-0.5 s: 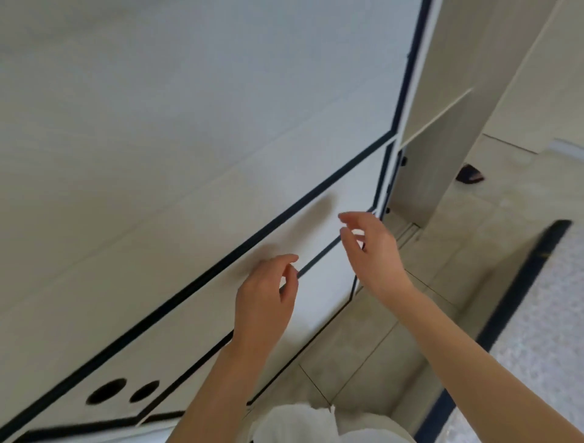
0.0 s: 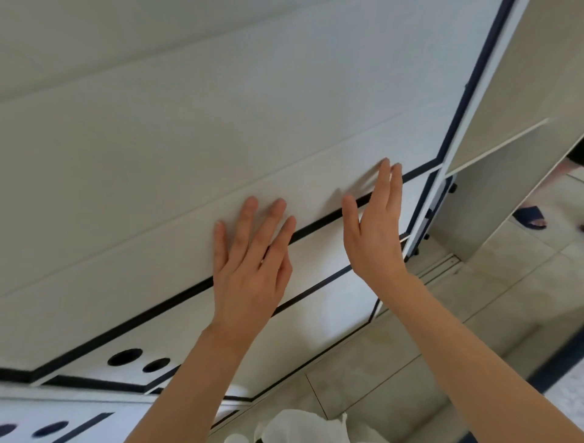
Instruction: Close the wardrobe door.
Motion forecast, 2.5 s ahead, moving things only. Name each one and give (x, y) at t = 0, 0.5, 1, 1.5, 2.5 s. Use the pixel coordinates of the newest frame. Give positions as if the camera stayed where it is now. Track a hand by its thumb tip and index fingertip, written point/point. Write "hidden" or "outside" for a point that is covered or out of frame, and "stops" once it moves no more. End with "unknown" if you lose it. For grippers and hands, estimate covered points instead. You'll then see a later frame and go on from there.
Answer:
white sliding wardrobe door with black trim: (260, 169) (295, 156) (362, 122) (417, 99) (503, 61)
left hand: (277, 243)/(285, 214) (318, 229)/(332, 195) (388, 191)/(417, 152) (452, 154)/(498, 111) (548, 103)/(578, 71)
right hand: (348, 193)/(387, 162) (366, 166)/(412, 147) (450, 140)/(486, 114) (530, 95)/(555, 88) outside

